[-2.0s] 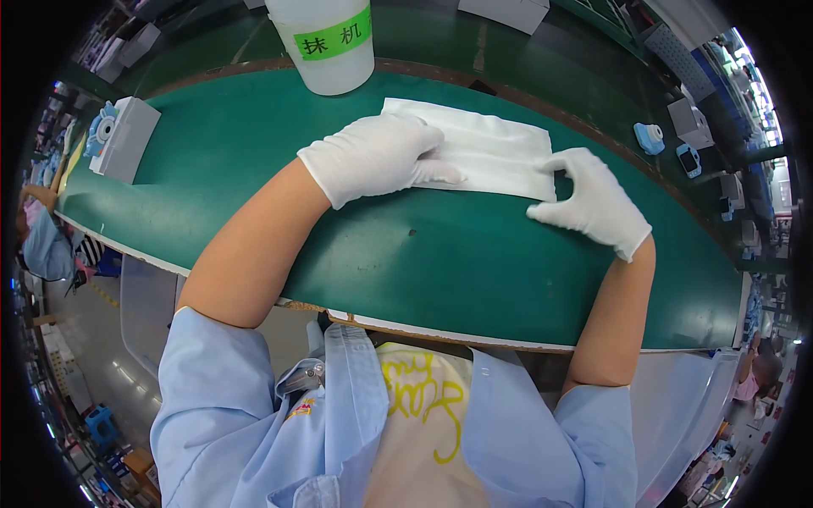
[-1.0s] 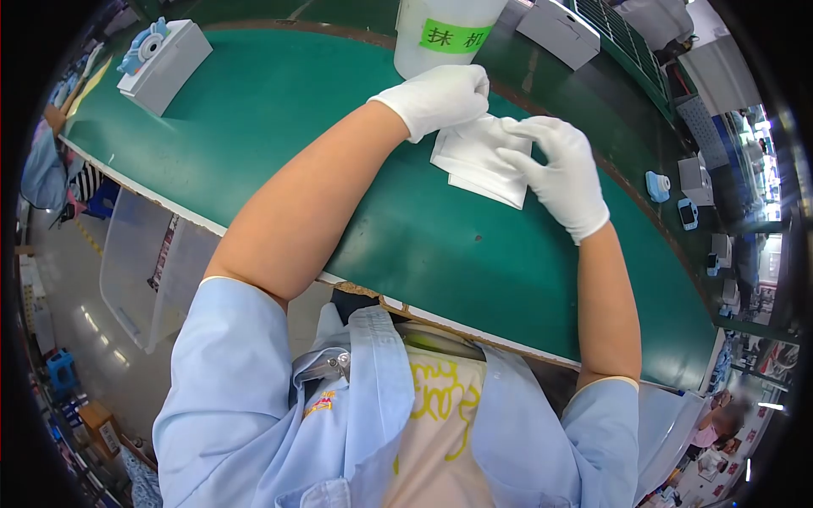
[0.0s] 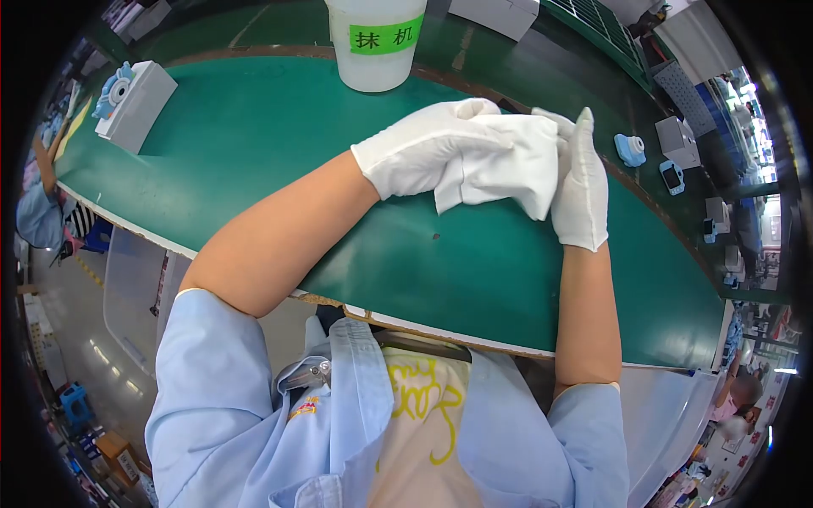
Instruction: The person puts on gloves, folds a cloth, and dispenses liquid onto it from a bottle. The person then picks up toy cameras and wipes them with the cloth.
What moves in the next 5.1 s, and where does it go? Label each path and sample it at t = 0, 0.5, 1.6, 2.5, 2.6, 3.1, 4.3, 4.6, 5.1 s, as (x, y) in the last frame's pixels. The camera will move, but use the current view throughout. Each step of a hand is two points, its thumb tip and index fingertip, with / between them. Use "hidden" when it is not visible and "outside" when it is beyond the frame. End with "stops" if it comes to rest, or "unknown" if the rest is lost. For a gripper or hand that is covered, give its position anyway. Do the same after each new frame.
white cloth: (506, 163) (522, 149) outside (534, 4) (541, 9) (555, 13) (561, 67) (529, 144) (585, 156)
plastic bottle with red cap and green label: (376, 32) (376, 32) (420, 15) (432, 18) (433, 17) (432, 21) stops
blue toy camera: (630, 150) (630, 150) (630, 150) (630, 150) (630, 150) (630, 150) (564, 98) (574, 124) (591, 182)
left hand: (507, 138)/(493, 134) (491, 92)/(483, 72) (446, 50)/outside (448, 57)/outside (448, 57)/outside (447, 58)/outside (495, 86)/(516, 117) (498, 96)/(545, 131) (595, 197)/(601, 155)
right hand: (589, 115)/(532, 113) (550, 138)/(518, 129) outside outside outside (580, 4)/outside (564, 84)/(557, 76) (502, 176)/(504, 158) (565, 159)/(560, 137)

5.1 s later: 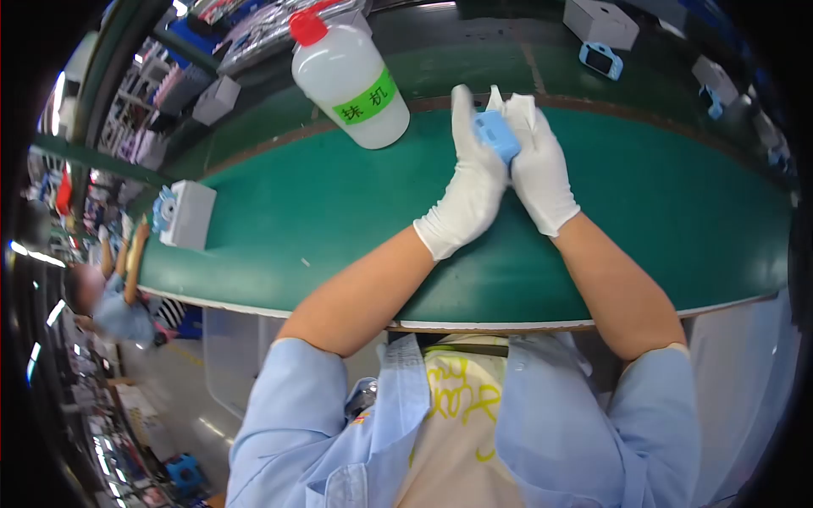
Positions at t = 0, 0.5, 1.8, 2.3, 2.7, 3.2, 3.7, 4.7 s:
white cloth: (514, 112) (505, 113) (537, 118) (461, 119) (469, 117) (532, 108) (536, 106) (529, 112)
blue toy camera: (495, 135) (476, 135) (518, 170) (468, 128) (431, 103) (469, 39) (432, 43) (432, 43)
blue toy camera: (601, 60) (601, 60) (601, 60) (601, 60) (601, 60) (601, 60) (583, 57) (539, 126)
left hand: (501, 145)/(511, 103) (499, 135)/(489, 106) (534, 169)/(505, 131) (452, 135)/(480, 128) (435, 83)/(455, 88) (473, 43)/(450, 25) (556, 67)/(534, 55) (534, 153)/(521, 110)
right hand: (495, 126)/(484, 109) (505, 113)/(502, 123) (541, 102)/(517, 112) (448, 153)/(435, 129) (489, 136)/(474, 124) (557, 87)/(538, 98) (567, 85)/(545, 93) (528, 103)/(506, 115)

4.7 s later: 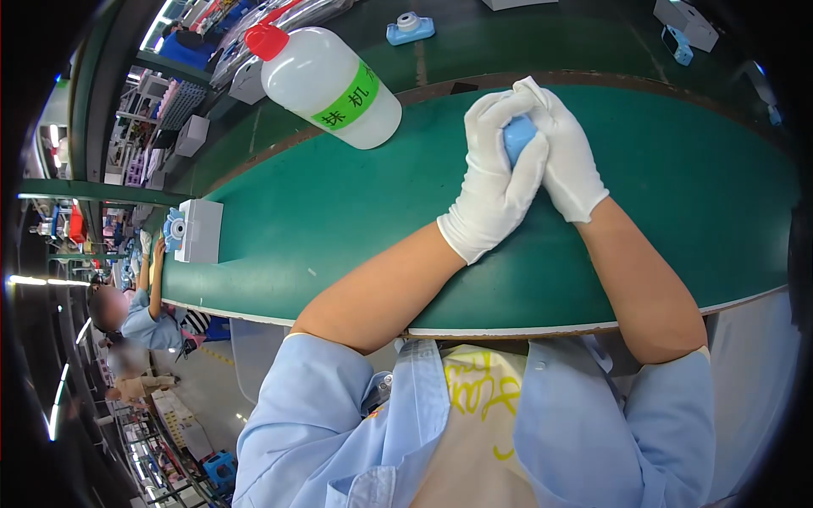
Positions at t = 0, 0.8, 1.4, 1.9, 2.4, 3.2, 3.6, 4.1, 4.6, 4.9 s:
white cloth: (530, 95) (461, 131) (454, 84) (536, 81) (462, 95) (532, 88) (547, 92) (548, 91) outside (582, 9)
blue toy camera: (518, 137) (469, 101) (481, 149) (524, 131) (492, 115) (451, 99) (422, 24) (401, 41) stops
blue toy camera: (677, 46) (677, 46) (677, 46) (677, 46) (677, 46) (677, 46) (677, 46) (677, 46) (677, 46) (508, 13)
left hand: (538, 145)/(518, 96) (408, 80)/(474, 75) (452, 88)/(495, 98) (561, 171)/(508, 81) (533, 152)/(523, 107) (427, 78)/(464, 79) (437, 15)/(402, 13) (513, 152)/(504, 123) (498, 200)/(500, 169) (492, 195)/(496, 166)
right hand: (527, 84)/(504, 100) (483, 149)/(466, 142) (477, 120)/(465, 102) (527, 87)/(516, 96) (471, 130)/(445, 91) (558, 67)/(537, 73) (570, 68)/(554, 72) (570, 63)/(555, 61) outside (569, 17)/(573, 3)

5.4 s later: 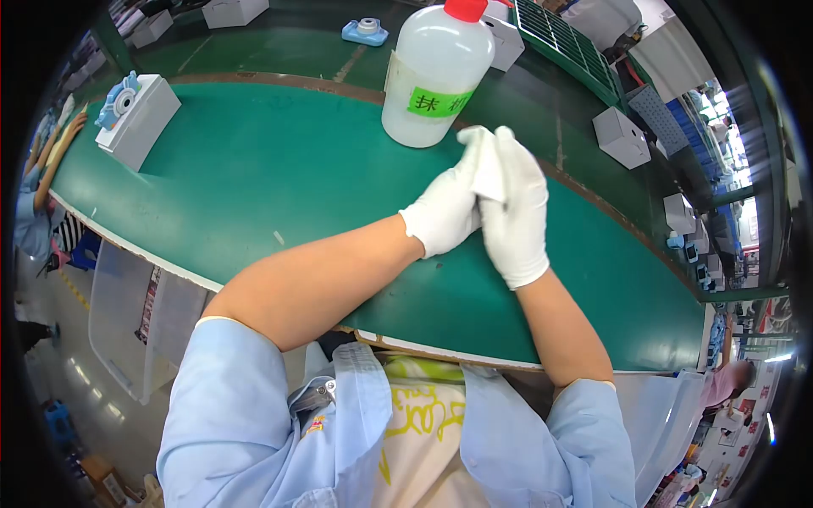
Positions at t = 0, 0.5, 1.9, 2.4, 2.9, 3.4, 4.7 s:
white cloth: (488, 168) (523, 144) (503, 179) (517, 166) (494, 162) (516, 165) (493, 174)
blue toy camera: (582, 157) (531, 209) (509, 208) (520, 193) (512, 142) (521, 214) (503, 148)
left hand: (483, 139)/(509, 153) (502, 136)/(518, 158) (495, 137)/(507, 142) (514, 166)/(519, 161) (463, 111)/(501, 132) (504, 146)/(514, 166) (507, 163)/(496, 165)
right hand: (481, 183)/(490, 139) (524, 171)/(514, 140) (502, 197)/(490, 183) (542, 166)/(517, 165) (487, 206)/(476, 189) (523, 192)/(510, 171) (444, 236)/(437, 211)

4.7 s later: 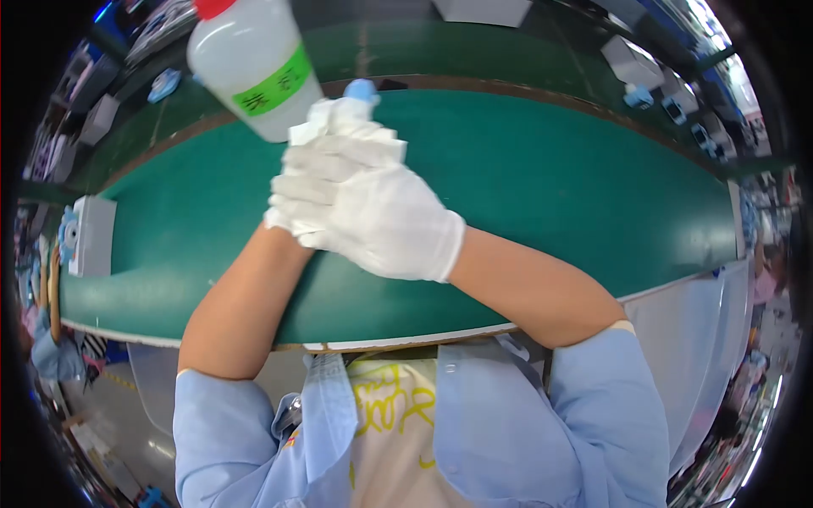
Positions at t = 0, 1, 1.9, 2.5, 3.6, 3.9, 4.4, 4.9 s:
white cloth: (340, 133) (436, 82) (408, 78) (359, 130) (378, 178) (475, 91) (634, 64) (568, 49)
blue toy camera: (361, 94) (386, 68) (378, 25) stops
blue toy camera: (638, 97) (638, 97) (638, 97) (638, 97) (638, 97) (638, 97) (638, 97) (571, 62)
left hand: (381, 106)/(383, 111) (400, 139)/(371, 89) (386, 143)/(394, 125) (362, 150)/(361, 126) (344, 131)/(366, 113) (375, 128)/(395, 126) (429, 163)/(441, 156) (444, 157)/(456, 149)
right hand: (311, 232)/(291, 210) (422, 70)/(419, 57) (414, 37)/(398, 52) (357, 115)/(354, 119) (377, 140)/(352, 156) (477, 104)/(474, 100) (632, 52)/(624, 60) (556, 52)/(556, 44)

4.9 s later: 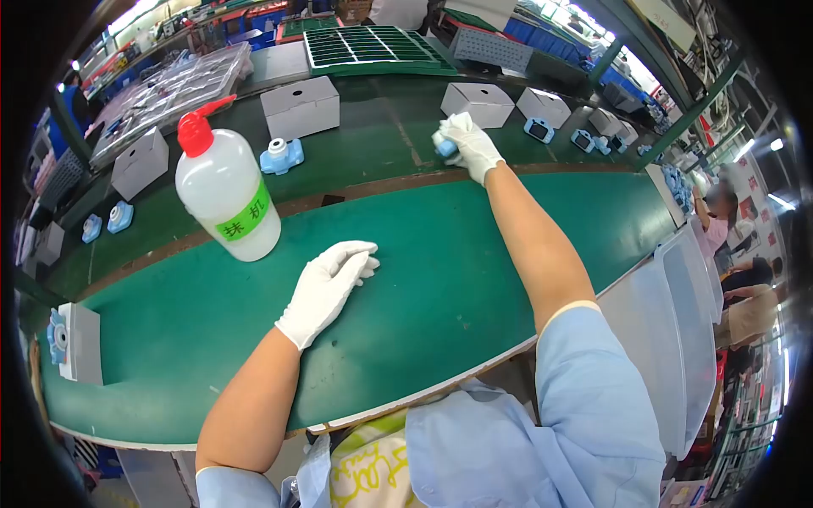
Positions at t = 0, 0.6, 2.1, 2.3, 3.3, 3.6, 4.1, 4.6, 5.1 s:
white cloth: (452, 128) (358, 212) (363, 234) (402, 225) (330, 262) (380, 173) (336, 127) (517, 106) (434, 165)
blue toy camera: (446, 147) (381, 273) (341, 247) (381, 251) (311, 232) (345, 220) (288, 166) stops
blue toy camera: (539, 130) (539, 130) (539, 130) (539, 130) (539, 130) (539, 130) (539, 130) (539, 130) (408, 159)
left hand: (363, 257)/(372, 248) (339, 235)/(350, 228) (368, 243)/(366, 216) (372, 236)/(382, 218) (369, 270)/(367, 240) (357, 236)/(383, 243) (366, 244)/(388, 246) (361, 234)/(389, 239) (342, 226)/(367, 226)
right hand: (442, 135)/(442, 126) (347, 243)/(338, 216) (359, 230)/(344, 222) (369, 213)/(363, 202) (326, 270)/(314, 250) (369, 177)/(370, 172) (337, 138)/(335, 127) (501, 104)/(514, 101) (417, 147)/(415, 149)

